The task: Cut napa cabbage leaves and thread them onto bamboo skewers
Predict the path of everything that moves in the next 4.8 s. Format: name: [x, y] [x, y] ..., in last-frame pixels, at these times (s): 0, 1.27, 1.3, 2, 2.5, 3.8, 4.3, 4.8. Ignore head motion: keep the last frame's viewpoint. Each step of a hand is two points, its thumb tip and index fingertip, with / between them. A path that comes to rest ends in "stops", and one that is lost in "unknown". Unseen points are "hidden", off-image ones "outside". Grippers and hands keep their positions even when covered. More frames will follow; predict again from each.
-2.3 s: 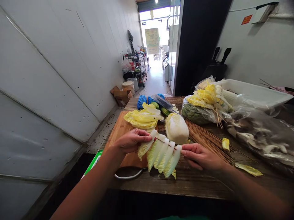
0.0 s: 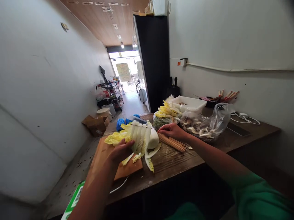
skewer of napa cabbage leaves: [139, 136] hidden hidden [169, 107] stops
slender napa cabbage leaf: hidden hidden hidden hidden hidden hidden [123, 133] [121, 160]
narrow curved cabbage leaf piece: [127, 159] [127, 159] [127, 159] [127, 159] [134, 151] [135, 131] stops
left hand: [134, 142]/[136, 138] [137, 147]/[139, 141] [138, 148]/[139, 142] [153, 158]/[151, 151] [132, 152]/[130, 149] [136, 135]/[131, 126] [126, 133]/[125, 130] [116, 153]/[119, 150]

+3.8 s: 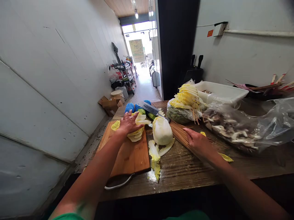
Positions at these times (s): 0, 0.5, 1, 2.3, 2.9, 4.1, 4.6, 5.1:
broad napa cabbage leaf: hidden hidden hidden [136, 163] [117, 167] [133, 183] [137, 186] [124, 183]
slender napa cabbage leaf: hidden [127, 122] [122, 156] [118, 156] stops
left hand: [144, 125]/[139, 114] [132, 122]/[131, 118] [118, 146]/[122, 141] [128, 149]/[139, 145] [121, 161]/[126, 155] [136, 177]/[142, 156] outside/[150, 198] [134, 181]/[132, 166]
right hand: [188, 135]/[183, 129] [194, 138]/[192, 140] [178, 135]/[179, 135] [140, 149]/[132, 149] [190, 141]/[190, 143] [145, 168]/[148, 170] [158, 178]/[163, 189] [142, 180]/[143, 182]

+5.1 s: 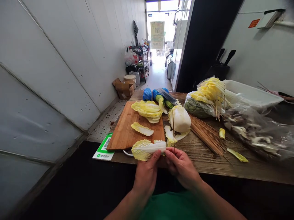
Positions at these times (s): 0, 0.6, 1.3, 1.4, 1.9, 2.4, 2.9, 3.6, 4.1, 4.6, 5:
broad napa cabbage leaf: [148, 150] [152, 154] [143, 148] [143, 148] [145, 147] [139, 143] [138, 143] [139, 142] [143, 139] [146, 135] [147, 135]
bamboo skewer: [174, 136] [166, 144] [163, 145] [162, 145] [159, 151] [165, 156] [161, 156] [161, 156] [162, 148] [161, 139] [162, 139]
left hand: [159, 150]/[154, 139] [160, 156]/[159, 147] [152, 150]/[148, 139] [152, 150]/[148, 139] [156, 150]/[150, 138] [146, 144]/[145, 140] [144, 140]/[145, 137] [146, 140]/[147, 136] [151, 137]/[150, 133] [153, 135]/[153, 130] [154, 135]/[154, 130]
right hand: [166, 151]/[164, 153] [168, 163]/[169, 170] [171, 161]/[164, 161] [170, 163]/[164, 165] [170, 163]/[163, 163] [177, 174]/[169, 164] [177, 182]/[168, 163] [177, 181]/[167, 163] [172, 168]/[165, 153] [168, 153]/[162, 141] [167, 152]/[161, 140]

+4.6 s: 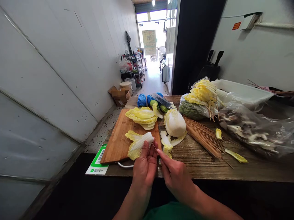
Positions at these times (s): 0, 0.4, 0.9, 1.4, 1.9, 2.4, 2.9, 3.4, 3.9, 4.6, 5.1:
broad napa cabbage leaf: [140, 145] [141, 144] [146, 146] [157, 163] [164, 211] [171, 216] [168, 191] [171, 166] [167, 159] [172, 169] [174, 173]
slender napa cabbage leaf: [135, 136] [135, 136] [135, 136] [135, 136] [135, 136] [135, 136] [135, 136] [140, 139] [147, 148] [150, 149] [152, 150]
bamboo skewer: [155, 148] [156, 147] [157, 146] [168, 155] [179, 196] [184, 197] [179, 181] [174, 150] [168, 149] [172, 152] [173, 153]
left hand: [148, 143]/[147, 138] [148, 143]/[148, 138] [152, 144]/[153, 140] [151, 187]/[148, 173] [171, 198]/[175, 205] [178, 196]/[182, 210] [173, 181]/[177, 183] [140, 144]/[146, 137] [150, 141]/[154, 140] [154, 142]/[156, 143] [156, 144]/[158, 144]
right hand: [163, 163]/[156, 150] [162, 161]/[156, 149] [162, 158]/[155, 146] [178, 168]/[167, 160] [195, 211]/[180, 204] [189, 202]/[187, 209] [186, 186]/[186, 195] [186, 163]/[187, 171] [179, 159]/[175, 155] [186, 163]/[184, 168] [188, 166]/[186, 171]

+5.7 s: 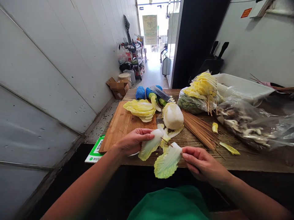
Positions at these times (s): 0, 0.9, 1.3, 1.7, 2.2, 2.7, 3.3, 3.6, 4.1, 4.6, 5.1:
broad napa cabbage leaf: [168, 161] [175, 170] [175, 174] [175, 175] [176, 174] [177, 175] [177, 174] [177, 173] [180, 175] [196, 189] [202, 193]
slender napa cabbage leaf: [151, 144] [159, 159] [159, 160] [160, 160] [161, 159] [161, 160] [162, 159] [162, 156] [164, 161] [169, 176] [171, 176]
bamboo skewer: [169, 144] [174, 157] [175, 159] [176, 161] [177, 160] [177, 161] [177, 160] [178, 157] [177, 158] [212, 182] [215, 182]
left hand: [155, 138]/[159, 138] [149, 140]/[152, 136] [151, 145]/[152, 140] [150, 140]/[153, 145] [148, 136]/[156, 141] [155, 143]/[156, 146] [152, 140]/[157, 142] [160, 138]/[159, 126] [170, 158]/[172, 154] [171, 169]/[174, 169] [171, 169]/[175, 168]
right hand: [181, 155]/[179, 160] [180, 162]/[176, 162] [179, 163]/[177, 166] [181, 164]/[179, 168] [182, 164]/[180, 167] [182, 164]/[180, 167] [182, 163]/[180, 167] [182, 160]/[180, 164] [181, 161]/[176, 165] [188, 171]/[176, 169] [191, 173]/[179, 171]

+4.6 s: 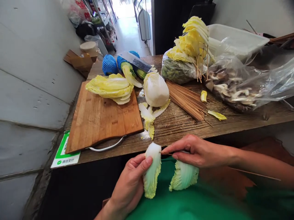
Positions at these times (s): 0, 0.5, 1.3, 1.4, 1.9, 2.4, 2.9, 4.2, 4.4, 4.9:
broad napa cabbage leaf: [185, 175] [191, 179] [194, 182] [194, 183] [198, 189] [199, 193] [197, 197] [193, 203] [192, 202] [204, 208]
slender napa cabbage leaf: [152, 170] [153, 172] [154, 174] [154, 174] [157, 176] [159, 178] [159, 180] [161, 182] [158, 182] [161, 185]
bamboo skewer: [202, 163] [206, 164] [210, 166] [210, 166] [214, 170] [215, 171] [213, 175] [212, 178] [211, 177] [218, 182]
left hand: [154, 159]/[159, 156] [155, 160]/[160, 155] [155, 161]/[161, 157] [156, 161]/[162, 158] [158, 164]/[165, 160] [161, 168]/[168, 165] [162, 170]/[169, 167] [164, 170]/[171, 174] [162, 168]/[170, 168] [163, 170]/[172, 171]
right hand: [174, 157]/[161, 157] [178, 158]/[164, 159] [179, 161]/[165, 160] [179, 163]/[166, 160] [180, 165]/[167, 164] [179, 164]/[170, 166] [176, 167]/[179, 171] [171, 174]/[177, 173] [171, 170]/[172, 174] [178, 176]/[171, 179]

